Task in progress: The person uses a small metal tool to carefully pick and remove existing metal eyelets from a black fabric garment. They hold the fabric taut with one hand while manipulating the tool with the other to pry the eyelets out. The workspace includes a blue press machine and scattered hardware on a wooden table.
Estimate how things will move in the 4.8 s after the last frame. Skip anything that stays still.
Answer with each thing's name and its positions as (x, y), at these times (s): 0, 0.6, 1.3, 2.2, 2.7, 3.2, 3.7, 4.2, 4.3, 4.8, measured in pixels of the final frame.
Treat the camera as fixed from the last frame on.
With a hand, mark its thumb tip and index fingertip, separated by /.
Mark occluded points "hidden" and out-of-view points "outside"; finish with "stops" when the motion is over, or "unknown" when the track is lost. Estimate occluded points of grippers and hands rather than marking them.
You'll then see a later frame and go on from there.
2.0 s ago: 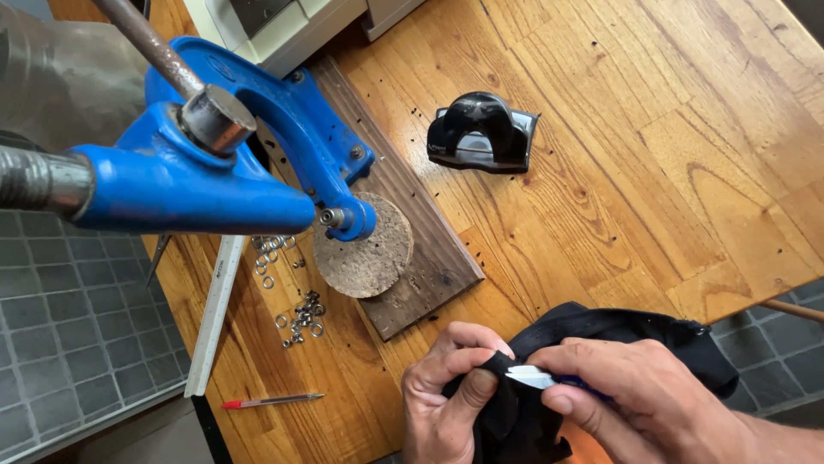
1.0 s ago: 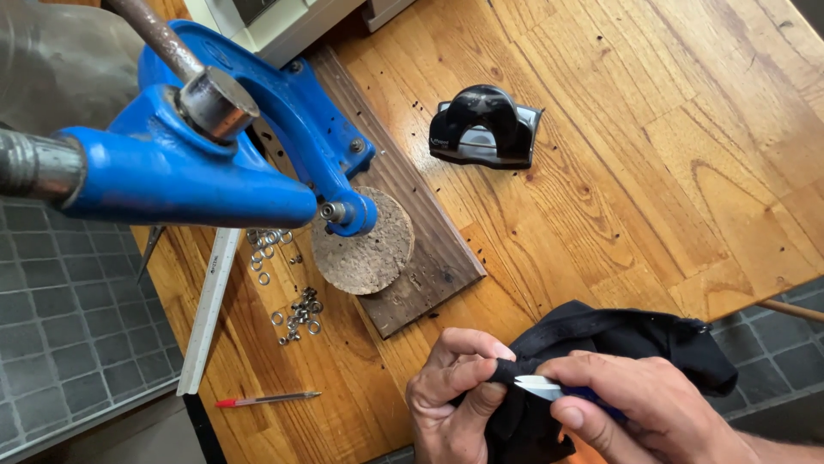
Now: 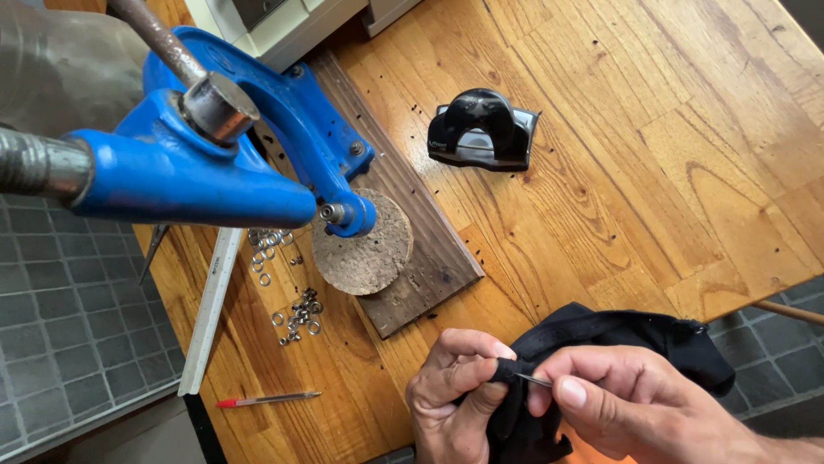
black fabric garment: (566, 333) (568, 332) (566, 333) (543, 402) (545, 396) (533, 387) (529, 386) (520, 377) stops
blue-handled thread snips: (547, 384) (553, 383) (547, 379) (553, 374) (526, 313) (578, 292) (573, 280) (574, 275) (577, 275) (581, 281)
left hand: (499, 382)/(501, 376) (493, 383)/(512, 386) (494, 383)/(514, 386) (500, 381)/(519, 379) (468, 390)/(487, 372) (426, 393)/(431, 390) (407, 395)/(421, 410) (395, 390)/(420, 411) (394, 392)/(422, 409) (432, 404)/(444, 395)
right hand: (560, 386)/(536, 411) (557, 411)/(544, 346) (555, 392)/(539, 348) (568, 388)/(538, 345) (544, 318)/(505, 322) (595, 286)/(541, 284) (587, 276)/(537, 266) (589, 275)/(543, 262) (590, 279)/(545, 262) (587, 297)/(562, 268)

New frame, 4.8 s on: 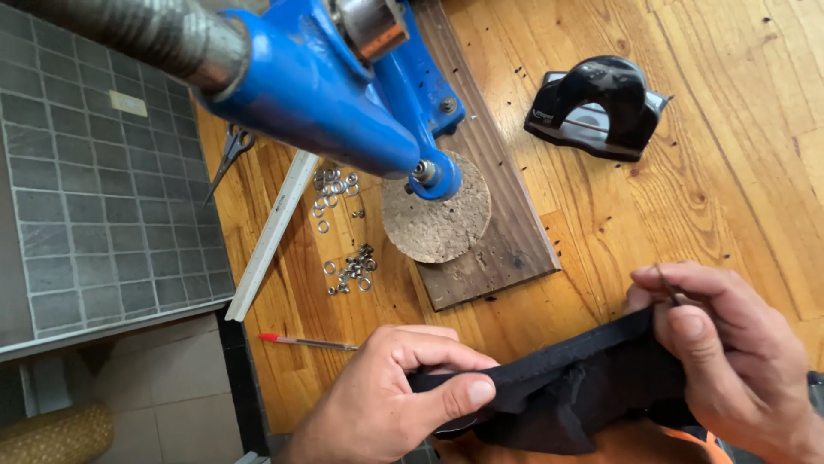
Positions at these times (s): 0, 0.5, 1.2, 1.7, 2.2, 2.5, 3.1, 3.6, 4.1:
black fabric garment: (595, 380) (590, 387) (653, 348) (661, 346) (669, 347) (671, 348) (681, 341) (680, 338) (673, 338)
blue-handled thread snips: (677, 296) (605, 301) (621, 396) (600, 388) (603, 386) (603, 391) (598, 386) (589, 374) (587, 367)
left hand: (496, 389)/(504, 382) (515, 406)/(526, 407) (543, 378)/(547, 385) (546, 380)/(548, 366) (560, 380)/(558, 365) (563, 381)/(555, 368) (566, 379)/(558, 367) (568, 377)/(560, 364) (561, 369)/(557, 356)
right hand: (682, 315)/(654, 277) (598, 324)/(600, 280) (615, 418)/(616, 354) (598, 409)/(601, 359) (608, 409)/(615, 367) (612, 408)/(615, 374) (600, 404)/(599, 351) (590, 395)/(605, 372) (591, 389)/(599, 371)

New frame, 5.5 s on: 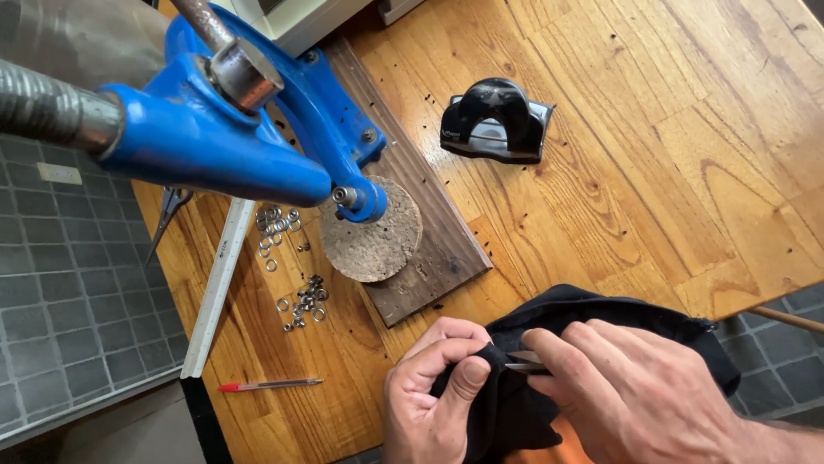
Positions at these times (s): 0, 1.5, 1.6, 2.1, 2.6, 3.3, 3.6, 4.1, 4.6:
black fabric garment: (577, 311) (571, 309) (572, 309) (540, 381) (533, 395) (518, 385) (513, 384) (508, 382) (526, 383)
blue-handled thread snips: (533, 363) (530, 361) (530, 361) (550, 325) (525, 301) (563, 274) (559, 275) (557, 270) (547, 271)
left hand: (483, 359)/(494, 364) (490, 363)/(502, 356) (492, 364)/(504, 356) (500, 364)/(512, 361) (448, 390)/(481, 361) (408, 410)/(416, 400) (397, 409)/(429, 390) (355, 389)/(425, 390) (439, 405)/(453, 408)
right hand: (535, 373)/(531, 339) (539, 378)/(527, 348) (540, 373)/(528, 349) (555, 351)/(534, 332) (531, 326)/(508, 315) (566, 295)/(538, 279) (557, 292)/(539, 276) (552, 285)/(539, 271) (537, 291)/(534, 263)

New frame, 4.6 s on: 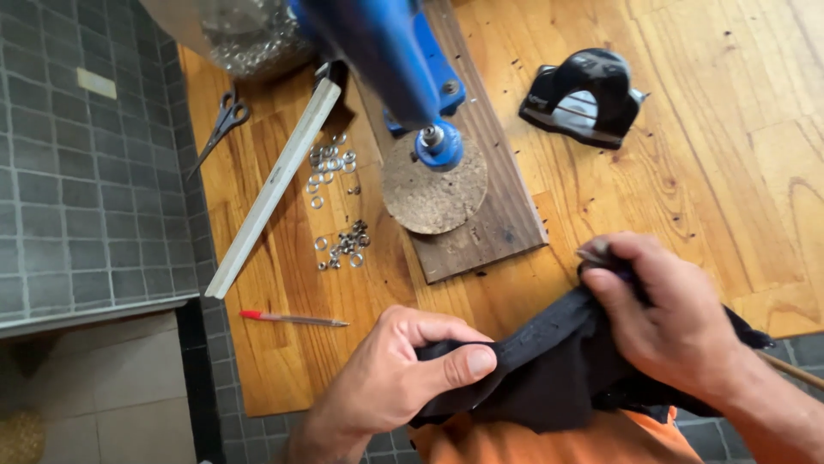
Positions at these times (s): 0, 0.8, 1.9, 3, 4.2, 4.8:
black fabric garment: (573, 361) (627, 305) (640, 303) (631, 304) (600, 356) (592, 367)
blue-handled thread snips: (608, 260) (576, 353) (568, 343) (576, 340) (613, 322) (584, 266)
left hand: (492, 360)/(499, 368) (535, 342)/(538, 338) (547, 340)/(542, 330) (544, 339)/(545, 342) (556, 338)/(566, 339) (520, 376)/(522, 315)
right hand: (592, 278)/(594, 250) (581, 373)/(579, 327) (582, 354)/(577, 328) (584, 350)/(581, 318) (620, 346)/(595, 299) (587, 280)/(559, 270)

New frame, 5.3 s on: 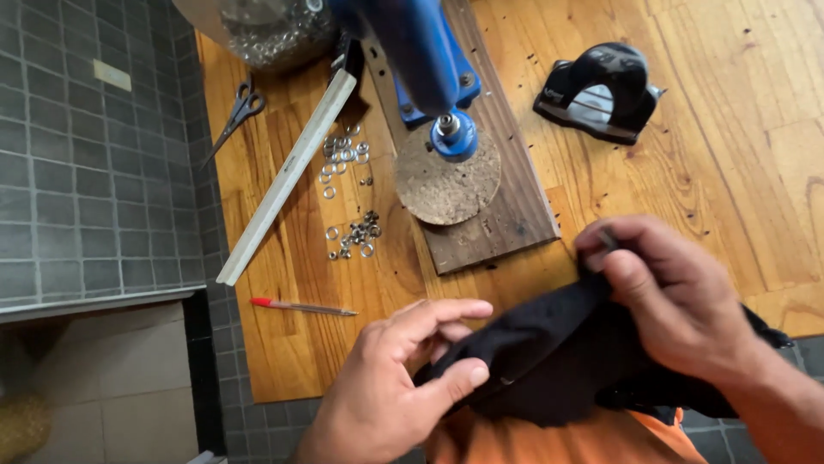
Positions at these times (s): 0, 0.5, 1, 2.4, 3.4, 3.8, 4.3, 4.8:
black fabric garment: (586, 354) (568, 351) (567, 354) (571, 357) (568, 348) (560, 346) (555, 341) (553, 338)
blue-handled thread snips: (612, 242) (631, 228) (612, 232) (602, 238) (655, 257) (665, 273) (624, 255) (612, 260)
left hand: (485, 370)/(492, 313) (443, 331)/(445, 337) (439, 346)/(458, 372) (448, 360)/(462, 379) (412, 322)/(424, 345) (411, 328)/(428, 335) (406, 318)/(440, 317) (407, 321)/(427, 329)
right hand: (610, 262)/(582, 246) (627, 240)/(608, 225) (600, 251)/(604, 222) (588, 255)/(592, 226) (639, 269)/(637, 236) (647, 283)/(649, 247) (604, 267)/(610, 237) (593, 274)/(602, 242)

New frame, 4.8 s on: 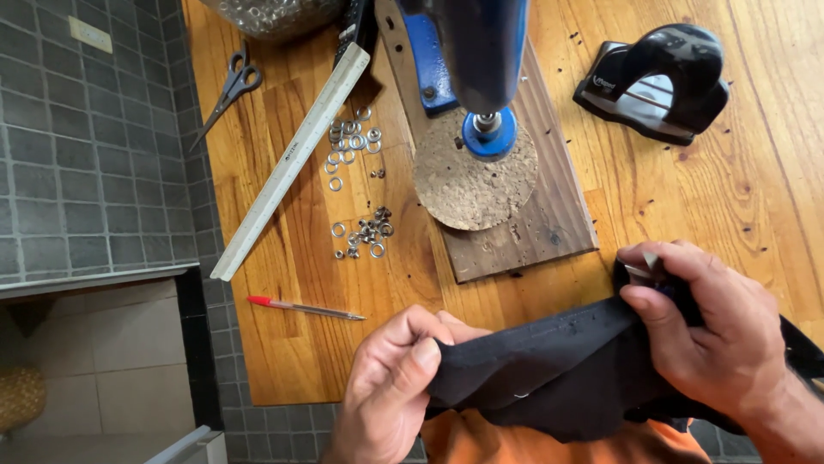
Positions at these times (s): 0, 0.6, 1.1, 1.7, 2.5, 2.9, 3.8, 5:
black fabric garment: (592, 367) (588, 369) (589, 372) (591, 379) (591, 373) (594, 374) (601, 382) (698, 346)
blue-handled thread snips: (654, 275) (645, 278) (669, 292) (669, 301) (655, 302) (656, 294) (632, 284) (583, 379)
left hand: (432, 350)/(451, 355) (425, 357)/(444, 360) (417, 352)/(436, 367) (420, 360)/(442, 362) (418, 338)/(438, 341) (446, 354)/(464, 318) (494, 370)/(491, 377) (545, 383)/(546, 368)
right hand: (631, 289)/(643, 254) (622, 293)/(634, 253) (644, 304)/(651, 263) (641, 313)/(647, 271) (627, 312)/(637, 272) (630, 310)/(639, 266) (613, 305)/(614, 262) (579, 402)/(589, 353)

